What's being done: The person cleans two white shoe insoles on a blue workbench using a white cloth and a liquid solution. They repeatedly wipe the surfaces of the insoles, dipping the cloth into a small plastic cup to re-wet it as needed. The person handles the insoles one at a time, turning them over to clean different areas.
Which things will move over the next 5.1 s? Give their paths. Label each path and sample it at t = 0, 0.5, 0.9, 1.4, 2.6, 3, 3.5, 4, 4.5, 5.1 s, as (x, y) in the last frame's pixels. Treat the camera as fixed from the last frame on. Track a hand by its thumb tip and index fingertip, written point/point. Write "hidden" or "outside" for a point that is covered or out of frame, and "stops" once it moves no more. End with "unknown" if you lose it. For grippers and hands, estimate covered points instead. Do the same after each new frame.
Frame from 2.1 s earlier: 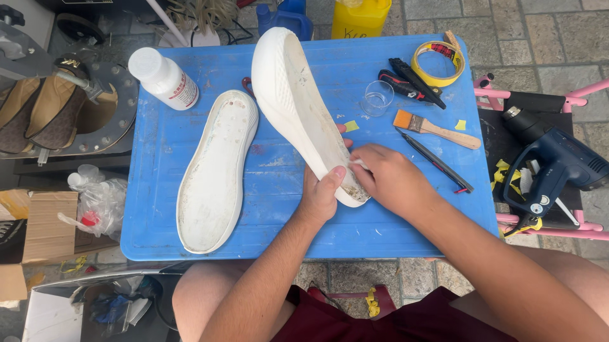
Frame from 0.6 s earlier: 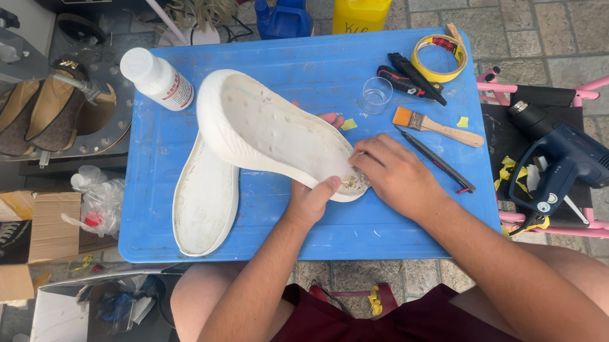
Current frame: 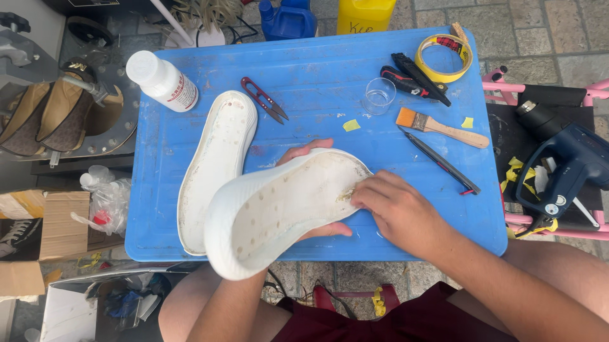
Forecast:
white shoe insole with a brown-stained toe: (285, 204) (298, 220) (300, 224) (294, 215) (309, 221) (307, 225) (283, 211) (287, 189) (301, 161) (304, 162)
small white cloth: hidden hidden hidden (375, 168) (380, 153) (367, 157) (360, 159) (406, 99) (372, 87) (365, 100)
left hand: (351, 239)/(319, 152) (355, 232)/(300, 161) (356, 230)/(303, 166) (357, 240)/(309, 155) (368, 229)/(325, 148) (354, 228)/(323, 161) (258, 174)/(309, 169) (262, 177)/(296, 158) (282, 142)/(297, 118) (286, 145)/(302, 126)
right hand: (370, 208)/(357, 200) (354, 204)/(351, 199) (356, 201)/(350, 195) (375, 175)/(371, 164) (378, 162)/(381, 148) (373, 171)/(366, 159) (368, 175)/(362, 163) (401, 115)/(403, 94) (377, 86)/(372, 75) (370, 98)/(371, 90)

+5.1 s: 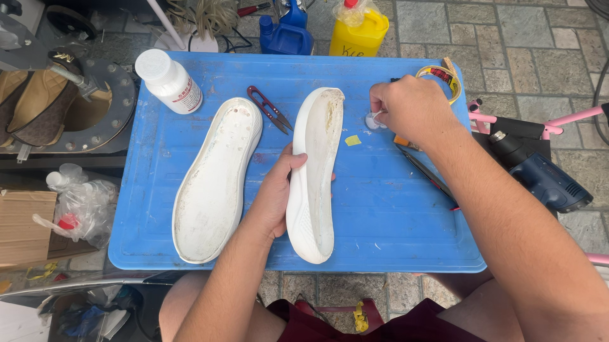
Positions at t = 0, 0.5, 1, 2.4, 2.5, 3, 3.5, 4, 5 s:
white shoe insole with a brown-stained toe: (315, 174) (316, 172) (315, 181) (303, 199) (304, 197) (306, 197) (310, 181) (316, 184) (319, 219)
small white cloth: (375, 120) (375, 117) (385, 116) (349, 147) (344, 156) (345, 158) (321, 215) (315, 254) (341, 169)
left hand: (302, 155)/(314, 138) (301, 153)/(317, 143) (299, 152)/(319, 138) (295, 175)/(310, 156) (294, 174)/(308, 155) (294, 175)/(309, 157) (288, 178)/(304, 156) (294, 173)/(305, 154) (300, 192)/(308, 168)
right hand: (380, 118)/(381, 111) (379, 116)/(379, 105) (391, 112)/(383, 101) (344, 153)/(353, 149) (337, 163)/(345, 158) (338, 163)/(346, 156) (314, 222)/(319, 213) (311, 259)/(317, 250) (342, 171)/(348, 165)

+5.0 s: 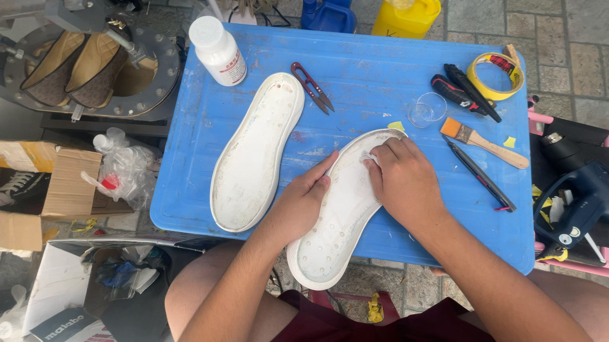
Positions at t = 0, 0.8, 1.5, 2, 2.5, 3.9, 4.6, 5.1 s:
white shoe insole with a brown-stained toe: (344, 206) (349, 196) (339, 218) (342, 211) (328, 214) (327, 215) (325, 211) (331, 214)
small white cloth: (371, 157) (312, 244) (335, 198) (409, 136) (405, 144) (433, 97) hidden hidden
left hand: (328, 177)/(337, 154) (326, 170)/(334, 153) (332, 180)/(339, 164) (332, 192)/(334, 164) (317, 191)/(324, 165) (317, 189)/(327, 169) (313, 198)/(329, 169) (312, 200)/(326, 166)
right hand: (372, 159)/(379, 153) (306, 249)/(308, 238) (335, 205)/(334, 195) (410, 139)/(408, 132) (403, 147)/(403, 140) (422, 100)/(431, 87) (363, 169)/(356, 158) (407, 184)/(404, 171)

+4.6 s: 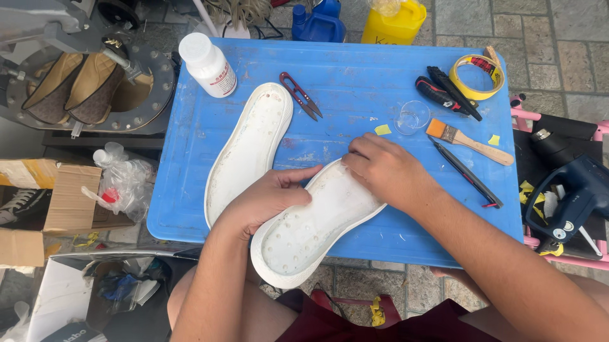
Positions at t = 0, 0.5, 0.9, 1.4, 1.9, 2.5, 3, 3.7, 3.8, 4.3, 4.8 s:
left hand: (309, 201)/(325, 172) (309, 203)/(322, 170) (310, 208)/(323, 173) (311, 209)/(322, 175) (310, 209)/(320, 173) (310, 208)/(320, 173) (318, 190)/(322, 177) stops
right hand: (358, 172)/(351, 161) (401, 186)/(398, 174) (381, 193)/(382, 185) (387, 185)/(387, 180) (374, 210)/(369, 204) (361, 221)/(357, 214) (326, 196)/(325, 188) (389, 190)/(386, 175) (391, 199)/(388, 186) (388, 191)/(386, 180) (306, 227)/(307, 219)

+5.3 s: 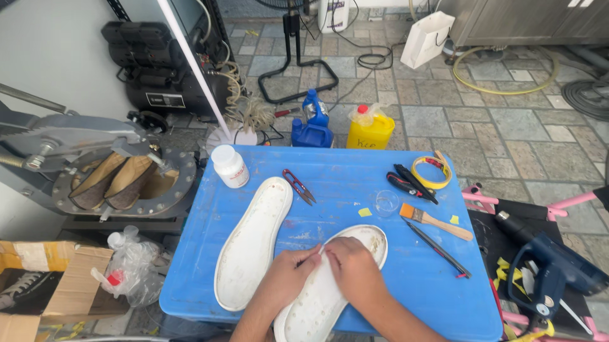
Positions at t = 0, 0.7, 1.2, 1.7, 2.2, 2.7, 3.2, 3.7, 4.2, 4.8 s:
white shoe insole with a brown-stained toe: (326, 280) (330, 274) (331, 267) (326, 272) (329, 272) (329, 272) (329, 272) (329, 272) (329, 272) (305, 263)
small white cloth: (324, 250) (323, 309) (434, 222) (432, 230) (391, 262) (367, 303) (151, 319) hidden hidden hidden
slim black pen tool with red clip: (436, 247) (436, 247) (436, 247) (436, 247) (436, 247) (436, 247) (436, 247) (436, 247) (451, 243) (436, 258)
left hand: (319, 258)/(321, 247) (320, 250)/(320, 241) (363, 283)/(359, 244) (363, 289)/(364, 250) (345, 307)/(334, 279) (358, 317)/(353, 303) (147, 326)/(141, 322) (130, 309)/(138, 315) outside/(264, 277) (260, 275)/(221, 213)
right hand: (331, 254)/(329, 249) (324, 314)/(321, 307) (441, 227)/(441, 220) (427, 242)/(427, 225) (401, 269)/(399, 258) (379, 317)/(373, 301) (433, 261)/(433, 257) (445, 252)/(448, 239) (435, 249)/(440, 240) (412, 258)/(405, 250)

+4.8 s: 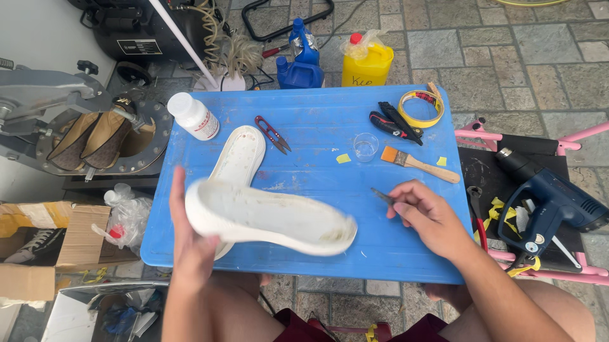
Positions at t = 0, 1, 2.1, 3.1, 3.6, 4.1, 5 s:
white shoe insole with a brown-stained toe: (270, 219) (331, 178) (324, 170) (321, 172) (316, 169) stops
slim black pen tool with red clip: (402, 208) (373, 212) (376, 218) (378, 211) (381, 212) (380, 226) (381, 225)
left hand: (222, 233)/(182, 170) (333, 216)/(318, 148) (321, 200)/(315, 144) (317, 202)/(318, 153) (312, 203)/(317, 156) stops
right hand: (396, 207)/(390, 198) (365, 227)/(354, 211) (356, 232)/(349, 220) (357, 221)/(352, 212) (357, 224)/(351, 214) (358, 240)/(353, 231) (358, 238)/(353, 229)

